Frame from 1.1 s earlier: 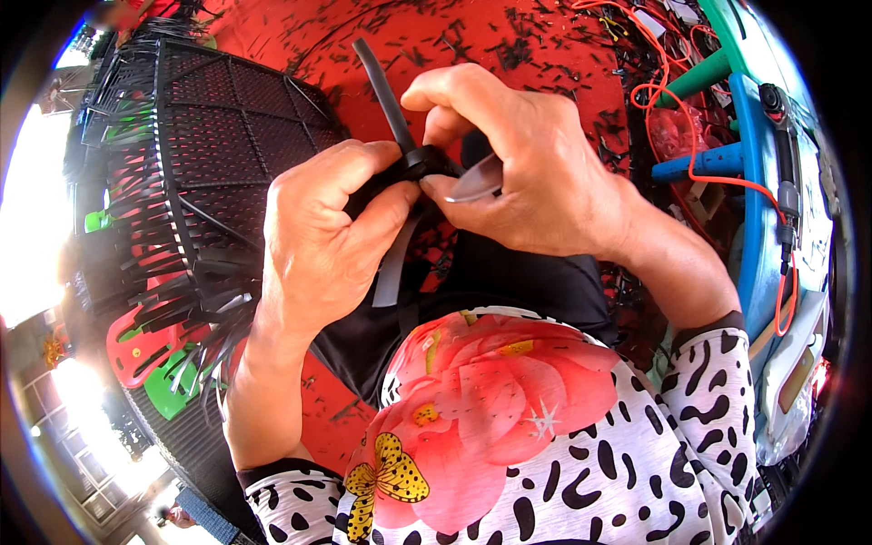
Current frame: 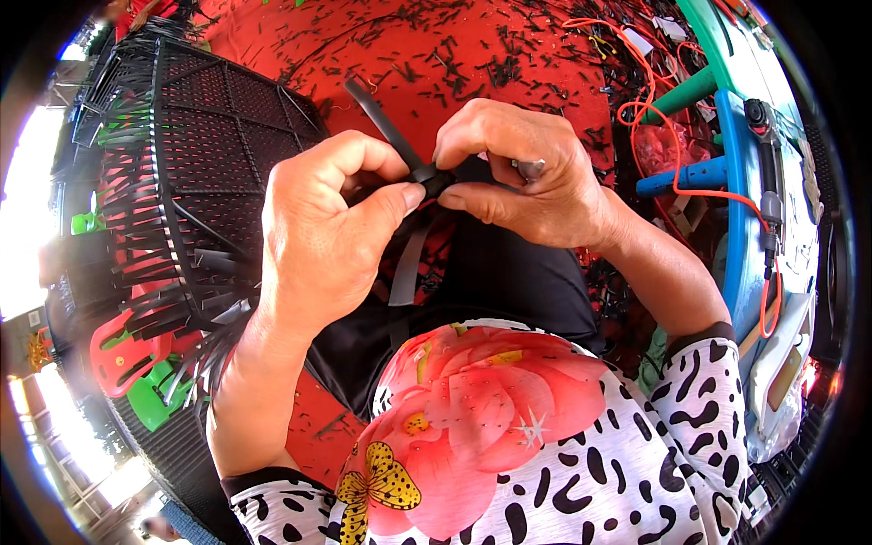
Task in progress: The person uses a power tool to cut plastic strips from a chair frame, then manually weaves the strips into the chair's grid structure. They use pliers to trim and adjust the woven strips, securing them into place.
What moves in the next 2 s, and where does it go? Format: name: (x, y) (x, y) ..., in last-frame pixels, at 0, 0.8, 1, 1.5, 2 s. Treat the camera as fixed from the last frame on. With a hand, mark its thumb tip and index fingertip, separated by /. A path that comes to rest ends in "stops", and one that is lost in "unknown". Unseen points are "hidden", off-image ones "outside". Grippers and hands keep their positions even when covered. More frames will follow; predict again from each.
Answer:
knotted black plastic strips: (431, 183) (433, 184) (432, 186) (441, 185) (457, 168)
slim metal weaving tool: (527, 168) (441, 64) (424, 69) (451, 95) (461, 87)
left hand: (411, 187)/(401, 185) (425, 207)/(407, 176) (420, 207)/(409, 176) (437, 204)/(427, 166) (430, 197)/(444, 152)
right hand: (454, 201)/(450, 163) (405, 107)/(422, 133) (394, 122)/(410, 140) (411, 128)/(439, 144) (420, 120)/(462, 140)

